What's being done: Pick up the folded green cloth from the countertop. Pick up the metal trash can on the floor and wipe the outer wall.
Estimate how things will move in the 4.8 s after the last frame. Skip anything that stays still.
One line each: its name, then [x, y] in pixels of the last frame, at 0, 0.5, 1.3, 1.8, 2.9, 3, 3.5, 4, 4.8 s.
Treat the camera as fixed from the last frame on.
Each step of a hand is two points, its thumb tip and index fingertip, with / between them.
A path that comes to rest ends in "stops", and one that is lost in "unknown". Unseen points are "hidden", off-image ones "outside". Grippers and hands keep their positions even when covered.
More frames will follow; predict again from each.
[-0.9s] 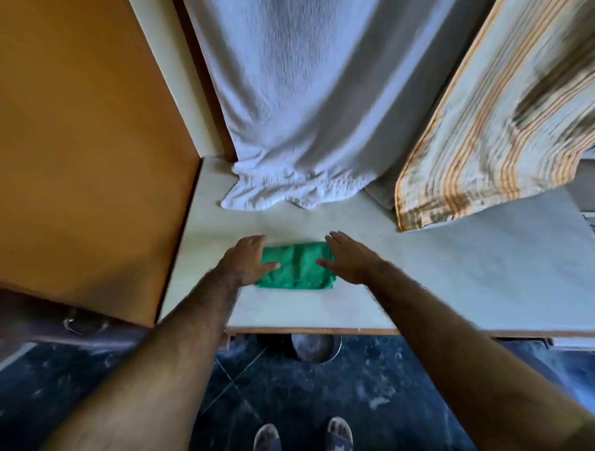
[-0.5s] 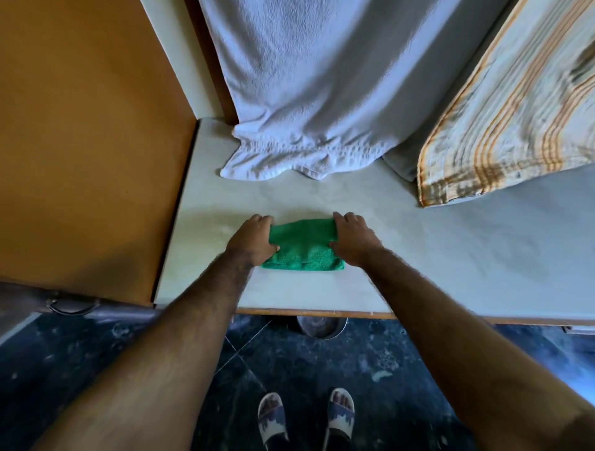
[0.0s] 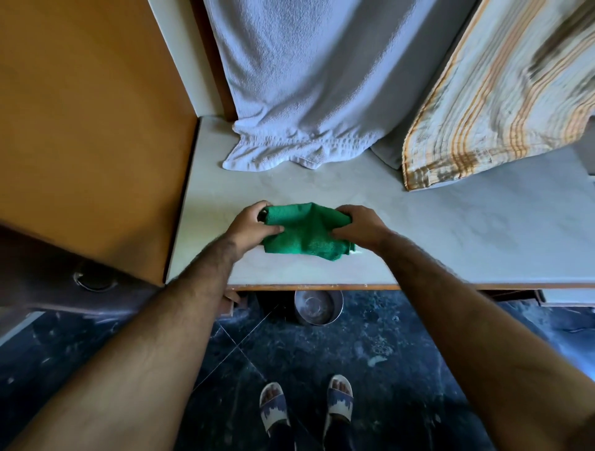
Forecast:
folded green cloth: [307, 231] [315, 319] [276, 347] [272, 328] [299, 310] [312, 308] [288, 319] [288, 329] [289, 321]
perforated metal trash can: [319, 307] [319, 307] [319, 307] [316, 308] [303, 324] [303, 327] [303, 330] [312, 331] [309, 328]
left hand: [283, 230]/[278, 218] [265, 330]/[265, 340] [266, 333]/[282, 333] [268, 316]/[279, 318] [300, 294]/[301, 300] [315, 296]/[314, 296] [289, 305]/[288, 308] [288, 319]/[283, 315] [291, 310]/[287, 310]
right hand: [334, 235]/[331, 220] [334, 310]/[321, 296] [276, 361]/[273, 348] [297, 316]/[300, 314] [316, 327]/[314, 322] [316, 330]/[313, 325] [312, 316]/[314, 321] [326, 313]/[327, 319] [321, 315]/[321, 315]

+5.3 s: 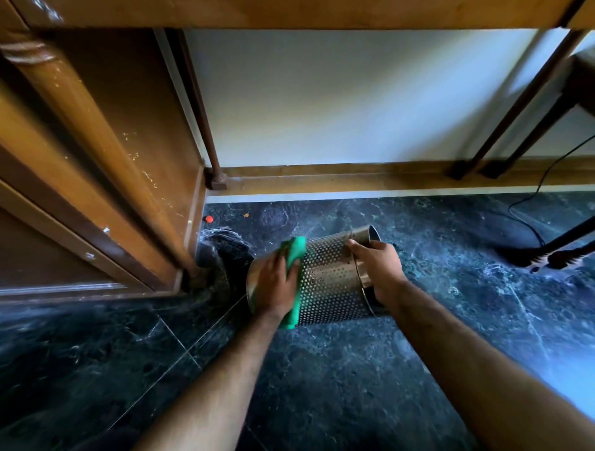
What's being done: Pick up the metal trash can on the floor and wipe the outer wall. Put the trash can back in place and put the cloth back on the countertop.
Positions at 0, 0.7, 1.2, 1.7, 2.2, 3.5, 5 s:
folded green cloth: [296, 279] [280, 285] [321, 257] [288, 252] [265, 250] [244, 214] hidden
perforated metal trash can: [321, 280] [314, 281] [315, 283] [317, 276] [329, 249] [322, 246] [322, 246]
left hand: [297, 262]/[288, 252] [280, 261]/[278, 265] [326, 235]/[323, 235] [291, 218]/[293, 230] [245, 225]/[265, 233] [215, 201]/[247, 195] unknown
right hand: [348, 244]/[347, 248] [337, 240]/[335, 243] [323, 256]/[326, 253] [311, 266]/[313, 262] [308, 257]/[309, 250] [276, 242]/[261, 217] unknown

